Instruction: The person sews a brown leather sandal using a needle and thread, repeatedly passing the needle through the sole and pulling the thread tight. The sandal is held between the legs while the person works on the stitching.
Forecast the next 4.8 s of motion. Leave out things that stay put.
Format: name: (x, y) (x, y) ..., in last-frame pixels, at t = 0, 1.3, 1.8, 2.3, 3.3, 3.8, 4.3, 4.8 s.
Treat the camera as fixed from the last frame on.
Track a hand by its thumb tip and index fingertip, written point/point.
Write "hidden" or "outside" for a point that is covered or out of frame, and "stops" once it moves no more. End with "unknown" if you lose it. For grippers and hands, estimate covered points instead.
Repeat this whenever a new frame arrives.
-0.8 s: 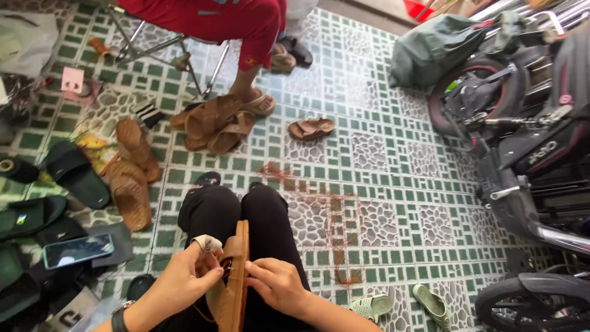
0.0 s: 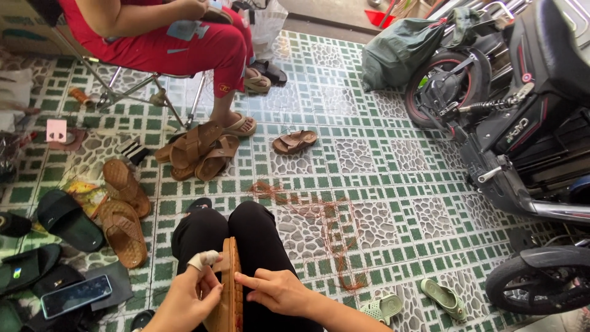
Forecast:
brown leather sandal: (227, 288) (232, 277) (231, 309) (228, 298) (235, 292) (230, 294) (239, 291) (243, 286)
sewing needle (awl): hidden (264, 258) (388, 292) (271, 292) (361, 283) (285, 274) (297, 276) (299, 258)
orange-brown thread: hidden hidden (266, 284) (260, 281) (277, 275) (263, 279) (272, 277) (274, 269)
left hand: (221, 285)/(224, 259) (243, 286)/(233, 257) (243, 291)/(239, 266) (241, 291)/(229, 266) (256, 294)/(230, 261) (249, 295)/(225, 263) (264, 311)/(234, 263) (260, 306)/(234, 257)
right hand: (250, 294)/(238, 275) (263, 267)/(252, 272) (417, 256)/(405, 255) (278, 302)/(280, 267) (368, 257)/(371, 253) (270, 270)/(269, 263) (284, 265)/(279, 261) (285, 254)/(282, 246)

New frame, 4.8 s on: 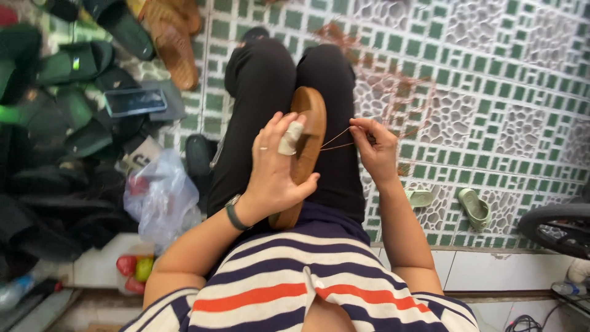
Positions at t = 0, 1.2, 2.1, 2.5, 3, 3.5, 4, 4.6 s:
brown leather sandal: (305, 152) (360, 176) (375, 190) (365, 180) (373, 166) (367, 171) stops
sewing needle (awl): (370, 137) (373, 195) hidden hidden hidden (238, 229) (231, 237) (240, 232)
left hand: (319, 177)/(302, 117) (365, 184)/(372, 158) (379, 201)/(402, 174) (374, 195)/(398, 162) (368, 191)/(392, 164) (373, 187)/(391, 161) stops
right hand: (354, 127)/(354, 118) (360, 191)/(357, 180) (349, 174)/(348, 168) (359, 174)/(360, 164) (313, 224)/(317, 207) (251, 236)/(239, 227) (252, 238)/(234, 226) (255, 235)/(243, 224)

